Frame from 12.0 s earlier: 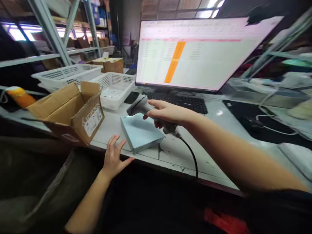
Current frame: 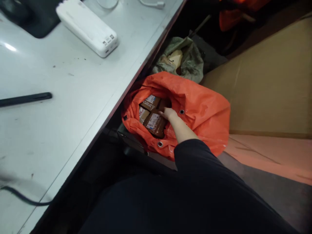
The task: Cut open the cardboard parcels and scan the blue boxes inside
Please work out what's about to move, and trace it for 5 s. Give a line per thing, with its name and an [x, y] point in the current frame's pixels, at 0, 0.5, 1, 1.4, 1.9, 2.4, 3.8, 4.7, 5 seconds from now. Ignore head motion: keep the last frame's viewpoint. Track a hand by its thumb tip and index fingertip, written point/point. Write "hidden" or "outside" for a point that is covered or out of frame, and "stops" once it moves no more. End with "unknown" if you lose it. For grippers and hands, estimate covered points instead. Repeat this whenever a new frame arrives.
taped cardboard parcel: [156, 123] [135, 143] hidden hidden hidden hidden hidden hidden outside
black utility knife: [22, 100] [22, 100] [22, 100] [22, 100] [22, 100] [22, 100] [22, 100] [15, 107] outside

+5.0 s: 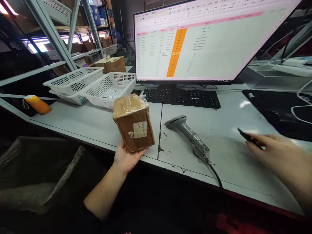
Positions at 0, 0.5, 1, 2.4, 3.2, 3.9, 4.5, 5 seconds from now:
taped cardboard parcel: [134, 123] [135, 127] [140, 121] [141, 120] [141, 119] [136, 128] [148, 127] [149, 124]
black utility knife: [251, 138] [169, 129] [157, 145] [148, 138] [180, 146] [171, 120] [180, 143] [161, 150]
left hand: [126, 135]/[136, 129] [138, 154]/[122, 130] [137, 133]/[140, 119] [134, 133]/[139, 123] [144, 129]/[143, 121] [110, 136]/[112, 129] [149, 144]/[144, 124] [142, 141]/[145, 125]
right hand: [243, 137]/[242, 138] [162, 127]/[154, 121] [158, 146]/[149, 139] [153, 142]/[144, 134] [166, 141]/[160, 130] [163, 108]/[159, 103] [173, 130]/[165, 110] [163, 147]/[152, 145]

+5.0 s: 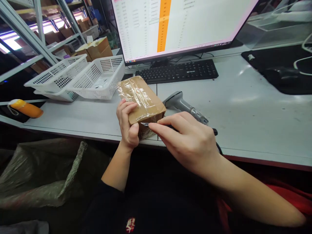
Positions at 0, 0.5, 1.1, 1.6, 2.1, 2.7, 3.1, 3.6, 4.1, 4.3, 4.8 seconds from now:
taped cardboard parcel: [141, 105] [141, 105] [145, 105] [145, 107] [145, 117] [134, 114] [131, 114] [134, 113] [134, 112] [131, 113] [135, 116]
black utility knife: [151, 125] [150, 124] [169, 117] [182, 104] [178, 94] [173, 108] [170, 106] [173, 108] [172, 104] [177, 103] [209, 88]
left hand: [137, 124]/[138, 106] [138, 123]/[139, 110] [143, 121]/[143, 110] [158, 124]/[157, 111] [124, 128]/[120, 118] [132, 130]/[128, 123] stops
right hand: [159, 125]/[148, 126] [153, 126]/[145, 125] [166, 118]/[159, 117] [182, 106]/[173, 105] [174, 96]/[169, 99] [134, 115]/[131, 115] [131, 114]/[131, 117] [133, 116]/[132, 117] [133, 114]/[131, 116] [137, 113]/[137, 117] [154, 104]/[152, 110]

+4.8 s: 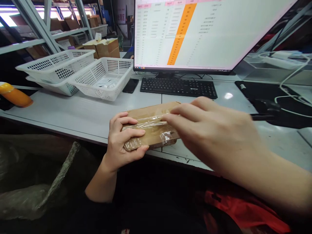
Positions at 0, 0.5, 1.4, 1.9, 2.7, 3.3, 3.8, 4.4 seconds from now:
taped cardboard parcel: [152, 127] [144, 124] [160, 129] [153, 129] [149, 133] [148, 132] [155, 126] [151, 125]
black utility knife: [256, 117] [212, 111] [212, 116] [234, 125] stops
left hand: [147, 143]/[143, 133] [147, 143]/[143, 133] [147, 131]/[142, 109] [147, 116]/[153, 109] [141, 113]/[161, 104] [144, 109]/[161, 98] [143, 103]/[163, 94] [125, 110]/[156, 102]
right hand: [179, 119]/[172, 124] [156, 123]/[153, 129] [213, 115]/[207, 113] [162, 134]/[162, 124] [160, 130]/[161, 126] [163, 126]/[158, 116] [177, 126]/[176, 136] [177, 125]/[172, 131]

